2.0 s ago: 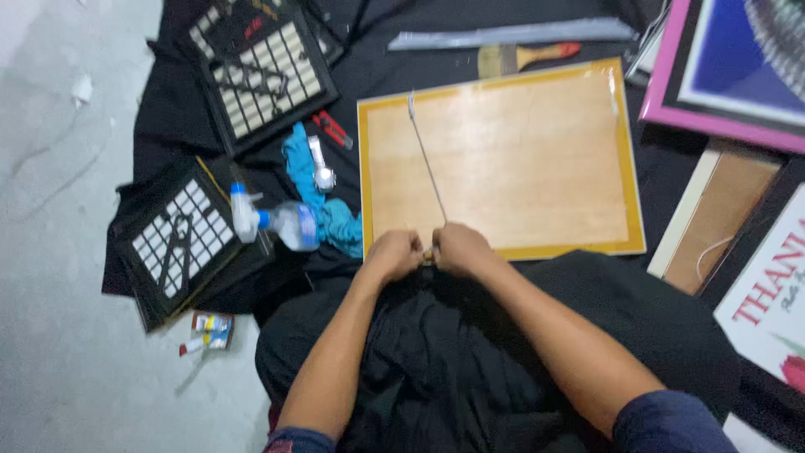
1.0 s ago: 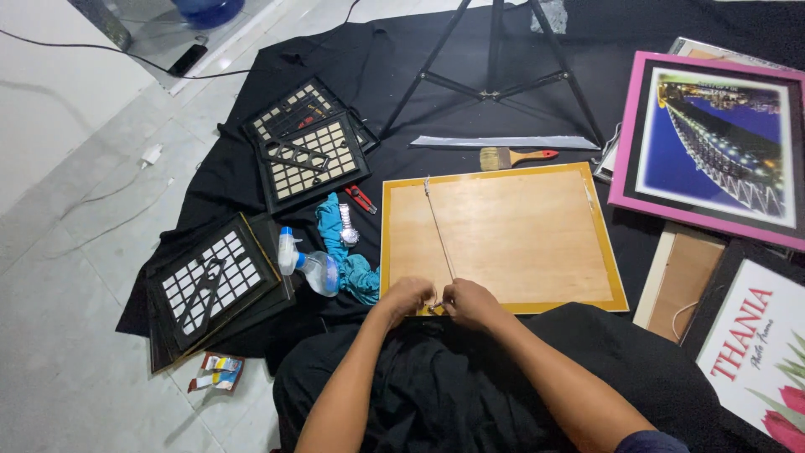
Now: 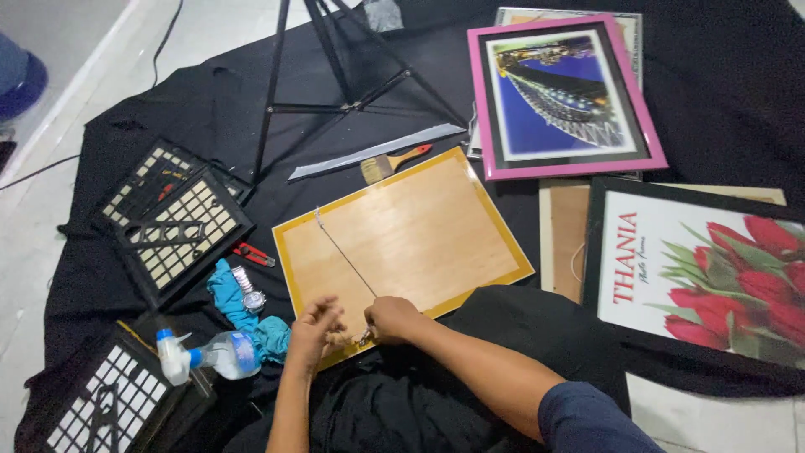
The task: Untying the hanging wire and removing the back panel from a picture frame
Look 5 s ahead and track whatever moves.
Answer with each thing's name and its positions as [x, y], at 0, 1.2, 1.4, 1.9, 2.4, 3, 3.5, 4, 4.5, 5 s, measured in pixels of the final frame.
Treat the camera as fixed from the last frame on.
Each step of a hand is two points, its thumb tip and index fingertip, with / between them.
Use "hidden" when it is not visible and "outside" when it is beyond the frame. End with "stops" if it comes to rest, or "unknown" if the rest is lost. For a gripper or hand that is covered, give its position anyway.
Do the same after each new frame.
left hand: [337, 308]/[334, 297] [358, 331]/[352, 340] [359, 327]/[353, 336] [355, 354]/[354, 346] [358, 333]/[354, 335] [355, 333]/[355, 328] [352, 330]/[354, 329] [360, 327]/[357, 337] [360, 333]/[357, 335] [359, 329]/[360, 325]

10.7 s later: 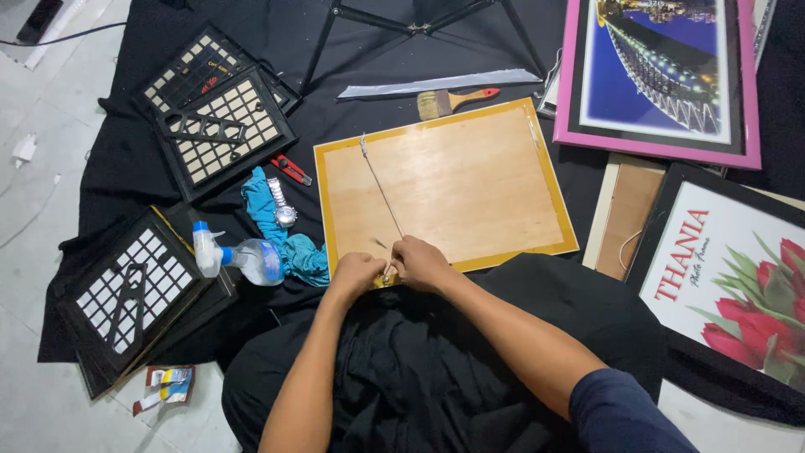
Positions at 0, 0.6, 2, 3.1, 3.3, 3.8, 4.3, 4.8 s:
white hanging cord: [390, 210] [386, 202] [436, 177] [464, 218] [465, 236] [449, 263] [418, 224] [418, 224]
left hand: [386, 270]/[376, 272] [388, 271]/[388, 267] [371, 239]/[383, 242] [378, 264]/[370, 251] [392, 278]/[381, 264] [430, 303]/[418, 287] [427, 289]/[421, 274] [386, 261]/[381, 251]
right hand: [394, 264]/[399, 260] [394, 256]/[398, 254] [444, 162]/[443, 149] [482, 225]/[489, 213] [461, 252]/[470, 238] [441, 286]/[452, 266] [311, 214]/[322, 208] [332, 213]/[339, 206]

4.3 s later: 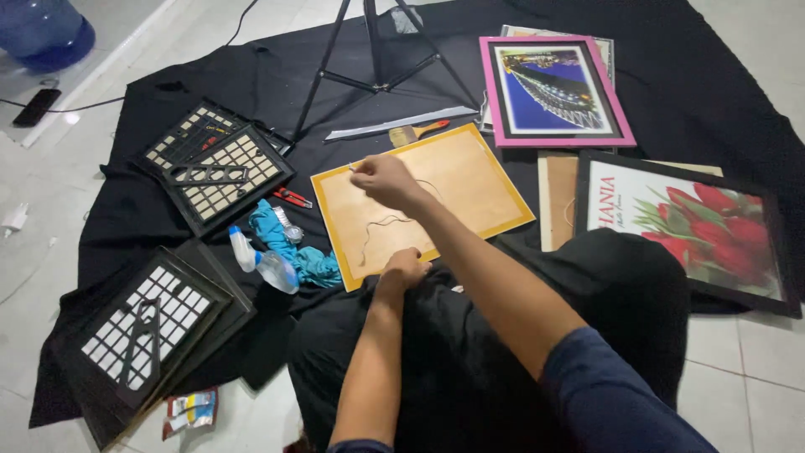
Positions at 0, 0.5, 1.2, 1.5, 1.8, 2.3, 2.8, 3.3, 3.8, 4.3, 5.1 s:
white hanging cord: [410, 219] [410, 219] [410, 219] [410, 219] [410, 219] [428, 174] [442, 179] [434, 183] [430, 189] [403, 207] [408, 210]
left hand: [427, 264]/[417, 257] [390, 245]/[381, 241] [365, 203]/[360, 196] [371, 185]/[363, 178] [367, 177]/[361, 168] [371, 176]/[365, 177] [371, 180]/[367, 181] [361, 177]/[365, 188] [368, 176]/[355, 167] [362, 176]/[364, 187] [368, 180]/[366, 181]
right hand: [350, 179]/[354, 179] [345, 202]/[348, 198] [399, 178]/[402, 174] [389, 182]/[393, 175] [380, 188]/[383, 179] [380, 181]/[379, 175] [385, 174]/[384, 171] [385, 181]/[382, 179] [384, 181]/[382, 179] [386, 183]/[384, 181] [391, 191]/[391, 190]

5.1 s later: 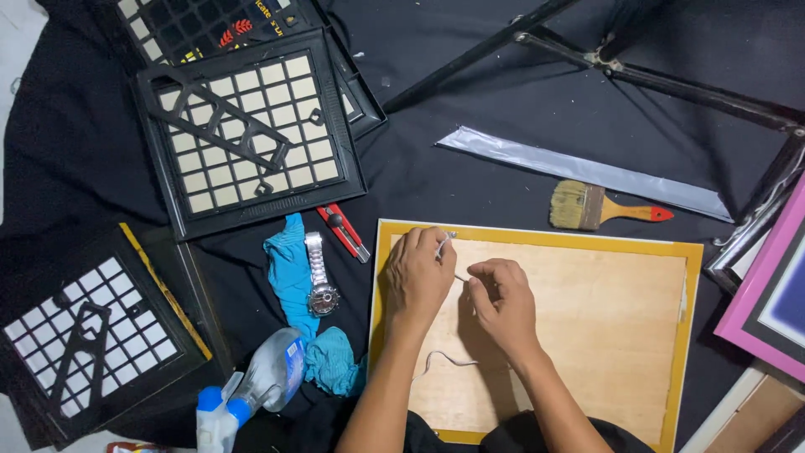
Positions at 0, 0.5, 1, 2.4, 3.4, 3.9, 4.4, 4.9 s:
white hanging cord: [475, 360] [482, 357] [499, 361] [472, 363] [486, 374] [488, 370] [493, 372] [492, 366]
left hand: [445, 242]/[441, 238] [452, 254]/[445, 252] [448, 265]/[452, 260] [446, 240]/[439, 239] [447, 239]/[445, 241] [446, 241]/[438, 238] [446, 242]/[441, 237] [455, 250]/[450, 242]
right hand: [471, 281]/[472, 271] [473, 279]/[474, 262] [460, 251]/[468, 249] [467, 301]/[477, 301] [480, 282]/[495, 250] [475, 281]/[479, 265] [477, 274]/[480, 262] [476, 263]/[472, 253]

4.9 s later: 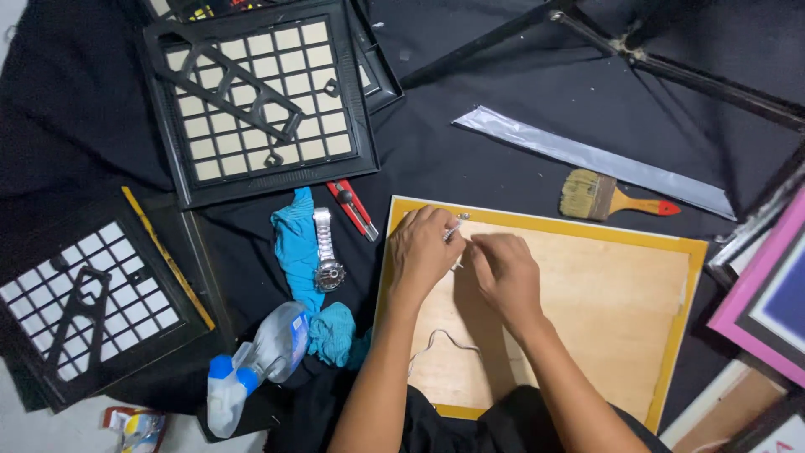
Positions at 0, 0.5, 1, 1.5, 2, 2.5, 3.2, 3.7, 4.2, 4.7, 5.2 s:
white hanging cord: [484, 351] [514, 358] [527, 351] [531, 352] [533, 349] [530, 346] [500, 356] [477, 347] [473, 342] [479, 346] [480, 348]
left hand: [454, 236]/[449, 228] [450, 236]/[447, 223] [452, 232]/[447, 224] [462, 227]/[459, 219] [458, 231]/[457, 223] [461, 230]/[456, 224] [447, 224]/[450, 216] [454, 225]/[451, 218] [449, 224]/[450, 225] [446, 216]/[444, 215] [450, 225]/[450, 226]
right hand: [474, 249]/[471, 239] [461, 226]/[466, 227] [469, 222]/[477, 212] [480, 227]/[479, 211] [475, 222]/[483, 218] [488, 240]/[496, 232] [477, 269]/[473, 265] [468, 267]/[473, 255] [455, 252]/[466, 241] [460, 234]/[468, 232] [461, 237]/[465, 232]

